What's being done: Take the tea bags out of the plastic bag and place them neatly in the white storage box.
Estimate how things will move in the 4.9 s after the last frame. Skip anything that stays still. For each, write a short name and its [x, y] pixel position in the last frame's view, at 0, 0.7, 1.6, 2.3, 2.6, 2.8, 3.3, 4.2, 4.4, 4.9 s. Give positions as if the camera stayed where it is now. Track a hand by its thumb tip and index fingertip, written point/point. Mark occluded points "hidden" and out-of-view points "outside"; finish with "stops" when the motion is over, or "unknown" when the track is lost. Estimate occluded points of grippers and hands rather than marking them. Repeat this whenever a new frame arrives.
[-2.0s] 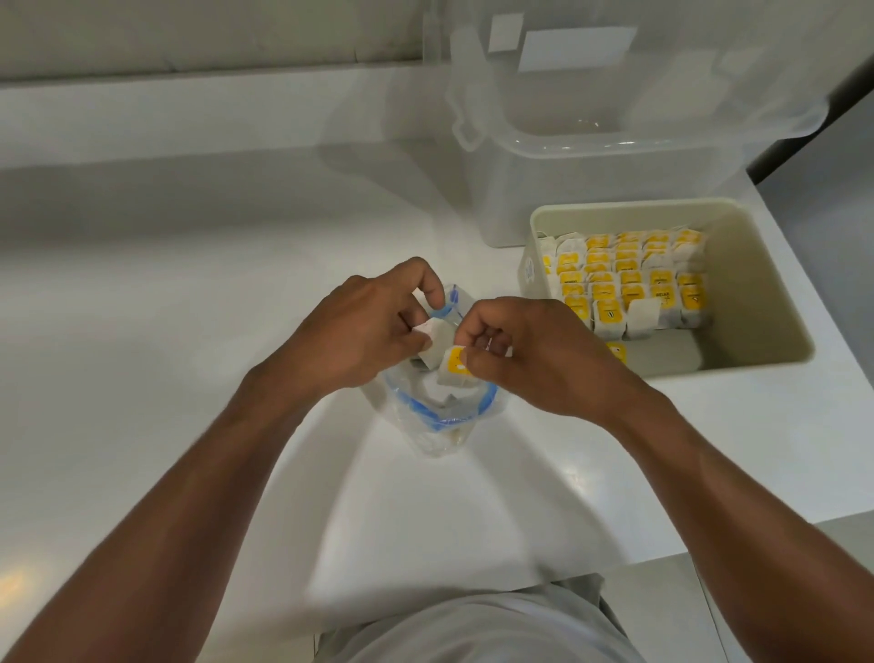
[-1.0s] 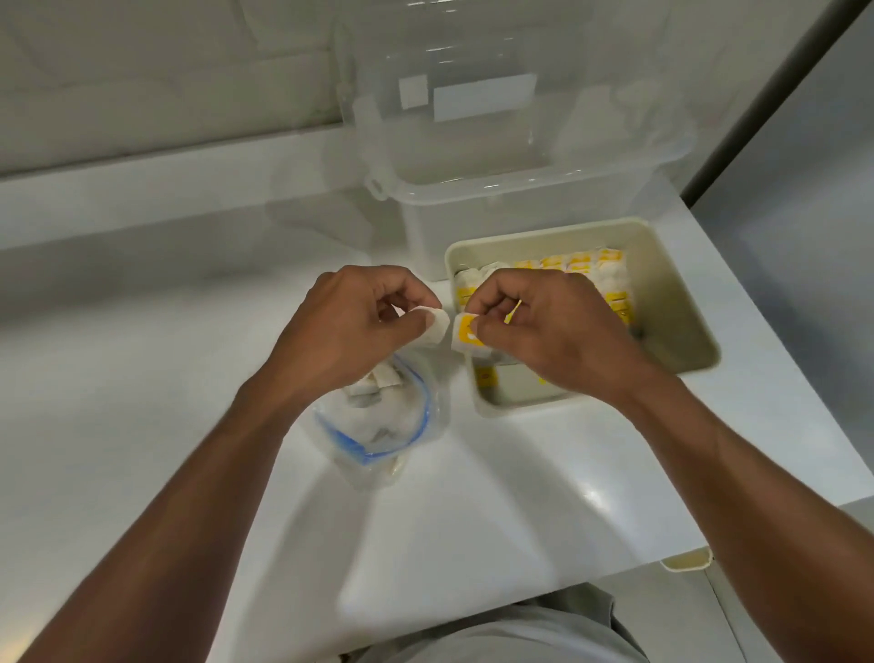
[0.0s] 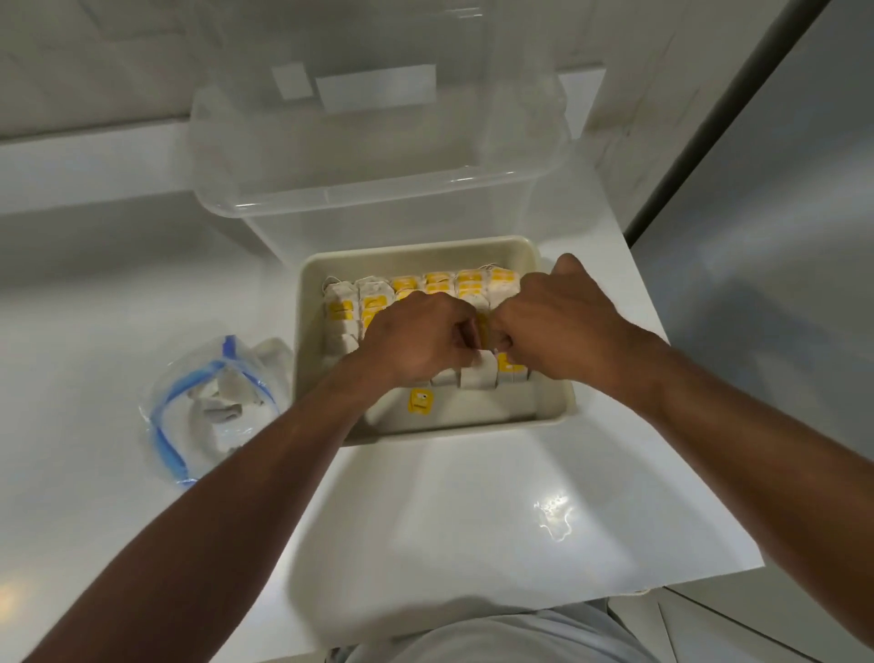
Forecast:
white tea bag: [478, 369] [478, 364] hidden hidden [472, 349] stops
tea bag with yellow tag: [512, 365] [513, 361] [496, 342] [503, 353] stops
white tea bag: hidden hidden hidden hidden hidden hidden hidden [214, 455] [209, 443] [186, 462]
left hand: [478, 356]/[472, 345] [478, 357]/[455, 313] [467, 359]/[438, 303] [277, 386]/[268, 344] [197, 414]/[193, 377] [199, 468]/[197, 413] [203, 490]/[209, 438] [195, 464]/[216, 426] [198, 445]/[208, 413] [171, 461]/[194, 425]
right hand: [512, 331]/[509, 340] [513, 318]/[508, 322] [467, 355]/[461, 312] [295, 376]/[303, 348] [178, 399]/[189, 372] [172, 447]/[177, 419] [212, 478]/[215, 445] [237, 439]/[236, 431] [233, 429]/[237, 428] [225, 451]/[239, 422]

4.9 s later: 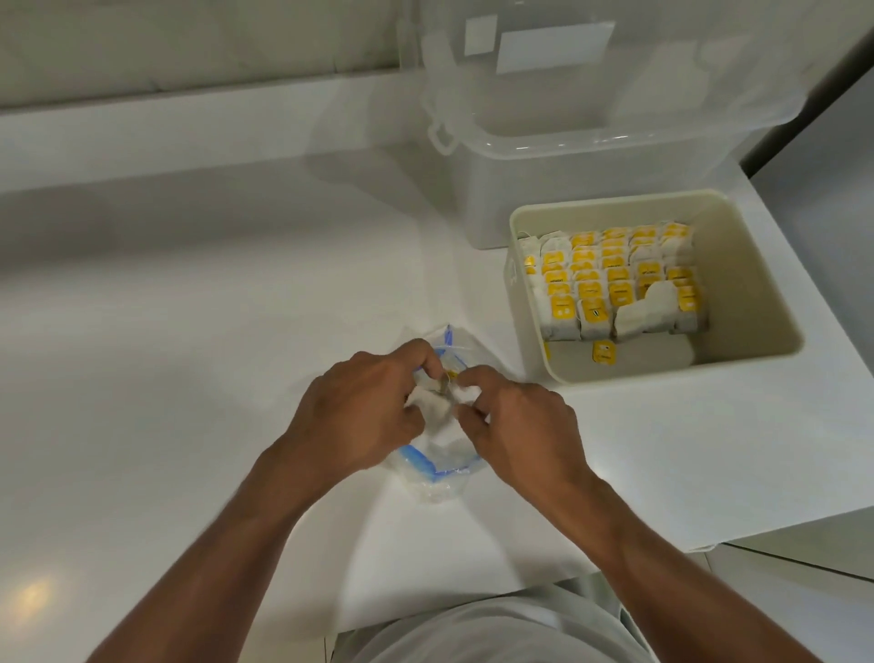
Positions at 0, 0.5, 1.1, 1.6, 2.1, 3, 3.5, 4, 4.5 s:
white tea bag: [427, 406] [421, 379] [403, 338] [420, 324] [423, 301] [407, 281] [419, 289] [565, 268] [570, 351]
tea bag with yellow tag: [463, 390] [444, 362] [434, 333] [452, 292] [467, 277] [450, 274] [460, 281] [605, 263] [595, 344]
left hand: [412, 406]/[431, 371] [402, 345]/[405, 347] [395, 313]/[403, 318] [410, 308]/[432, 315] [402, 290]/[442, 290] [425, 269]/[410, 274] [430, 270]/[413, 280] [574, 260]/[568, 260] [575, 323]/[567, 317]
right hand: [457, 396]/[458, 370] [447, 387]/[456, 368] [440, 328]/[444, 338] [452, 291]/[460, 299] [469, 271]/[473, 279] [455, 273]/[456, 269] [463, 274]/[468, 271] [616, 256]/[615, 245] [600, 336]/[601, 328]

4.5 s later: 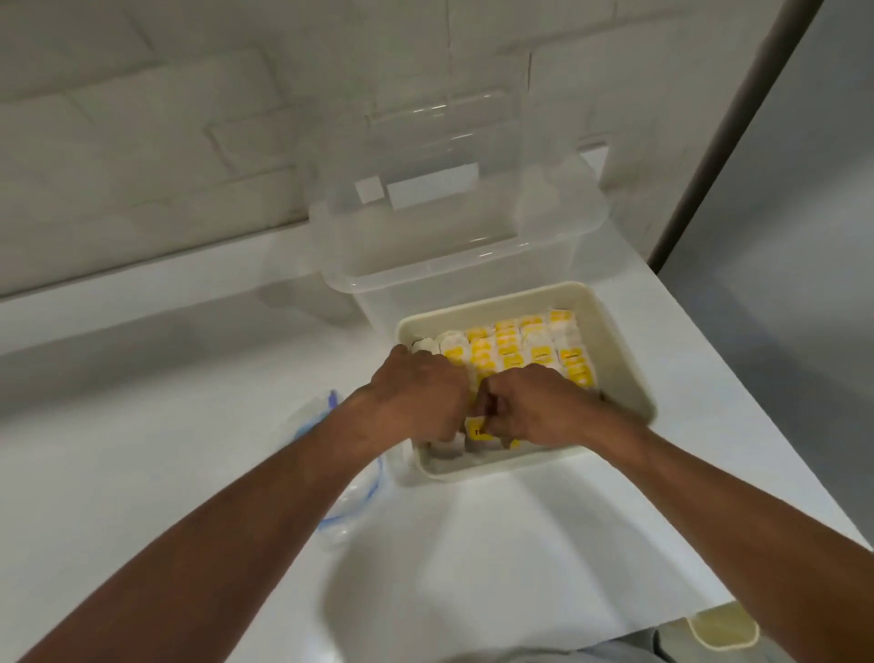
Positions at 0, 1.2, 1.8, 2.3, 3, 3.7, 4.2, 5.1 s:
white tea bag: [447, 443] [439, 424] hidden hidden hidden hidden hidden hidden
tea bag with yellow tag: [479, 432] [469, 412] hidden hidden [467, 411] stops
left hand: [451, 416]/[439, 413] [432, 378]/[434, 373] [456, 426]/[451, 421] [450, 420]/[434, 414] [386, 409]/[395, 396] [311, 519]/[301, 519] [318, 516]/[317, 502] [318, 497]/[309, 484]
right hand: [477, 425]/[481, 417] [473, 400]/[481, 390] [489, 431]/[484, 422] [478, 427]/[468, 401] [421, 434]/[421, 398] [340, 516]/[349, 517] [343, 510]/[336, 473] [341, 489]/[343, 477]

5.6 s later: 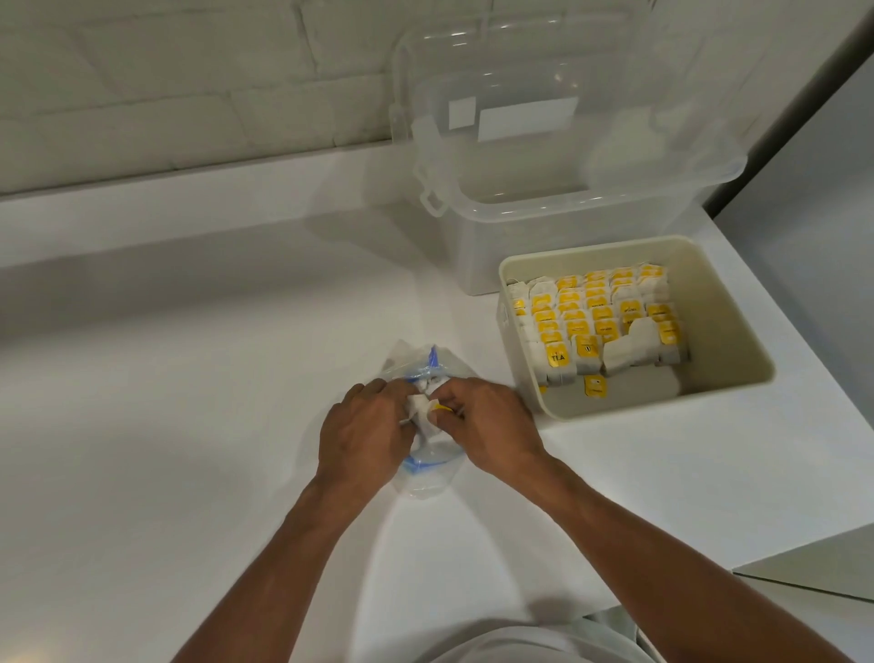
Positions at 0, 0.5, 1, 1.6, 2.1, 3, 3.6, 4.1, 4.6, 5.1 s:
white tea bag: [415, 407] [399, 390] [405, 396] [404, 399] [403, 381] [406, 371] [425, 357] [496, 327] [617, 322] [614, 337]
tea bag with yellow tag: [436, 414] [439, 415] [443, 407] [433, 412] [437, 393] [435, 367] [458, 354] [540, 326] [654, 303] [666, 318]
left hand: [412, 416]/[411, 388] [407, 383]/[407, 388] [404, 392]/[417, 388] [398, 392]/[411, 386] [388, 377]/[400, 375] [401, 358]/[408, 366] [419, 339]/[425, 348] [488, 309]/[495, 313] [616, 303]/[618, 308] [615, 317]/[615, 320]
right hand: [433, 408]/[431, 396] [433, 414]/[436, 404] [441, 403]/[444, 400] [444, 399]/[439, 404] [434, 392]/[433, 388] [435, 365]/[438, 366] [458, 341]/[460, 340] [538, 308]/[546, 287] [659, 299]/[631, 280] [664, 310]/[666, 302]

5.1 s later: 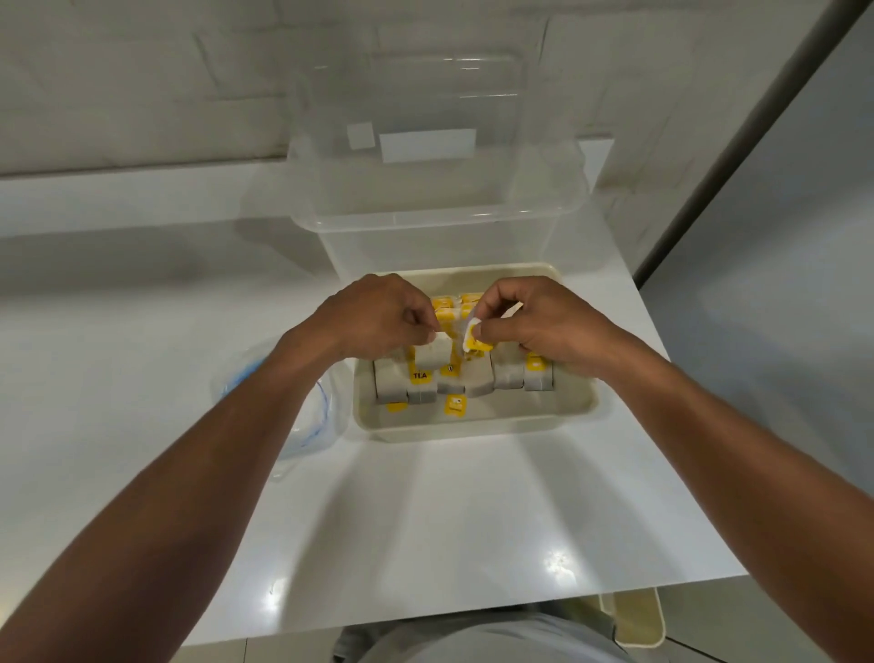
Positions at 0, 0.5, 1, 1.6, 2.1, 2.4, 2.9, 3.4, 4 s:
white tea bag: [433, 351] [433, 368] [448, 390] [452, 381] [449, 382] [450, 384] [448, 379] [450, 373] hidden
tea bag with yellow tag: [477, 338] [475, 345] [477, 379] [481, 375] [480, 377] [481, 385] [476, 373] stops
left hand: [435, 333]/[437, 335] [431, 356]/[436, 355] [448, 363]/[454, 365] [447, 348]/[452, 351] [449, 350]/[446, 346] [454, 387]/[431, 335] [455, 382]/[426, 328] [455, 370]/[428, 320] [424, 371]/[420, 329]
right hand: [474, 330]/[479, 323] [479, 337]/[466, 315] [483, 369]/[476, 362] [488, 363]/[478, 362] [488, 369]/[483, 363] [478, 383]/[494, 347] [470, 393]/[493, 341] [471, 385]/[495, 334] [439, 364]/[448, 319]

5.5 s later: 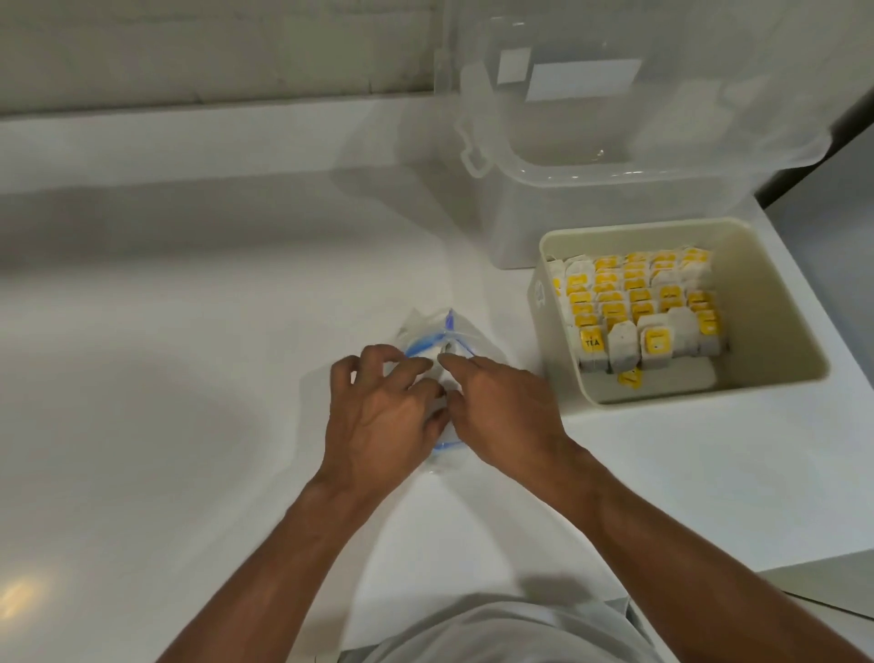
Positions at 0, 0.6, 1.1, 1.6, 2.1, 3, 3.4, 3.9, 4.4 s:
white tea bag: hidden hidden hidden [443, 356] [445, 390] [452, 383] [471, 371] [478, 359] [486, 340]
white tea bag: hidden hidden hidden hidden hidden hidden [438, 362] [456, 336] [458, 324]
left hand: [433, 411]/[423, 401] [437, 389]/[412, 386] [441, 378]/[414, 357] [436, 341]/[439, 339] [412, 356]/[415, 337] [433, 353]/[437, 318] [442, 377]/[426, 349] [438, 351]/[430, 340] [459, 316]/[443, 326]
right hand: [445, 381]/[435, 341] [426, 357]/[416, 328] [454, 366]/[439, 339] [453, 351]/[458, 324] [459, 381]/[460, 386] [466, 376]/[467, 378] [488, 362]/[488, 363] [489, 349]/[493, 352] [496, 337]/[499, 316]

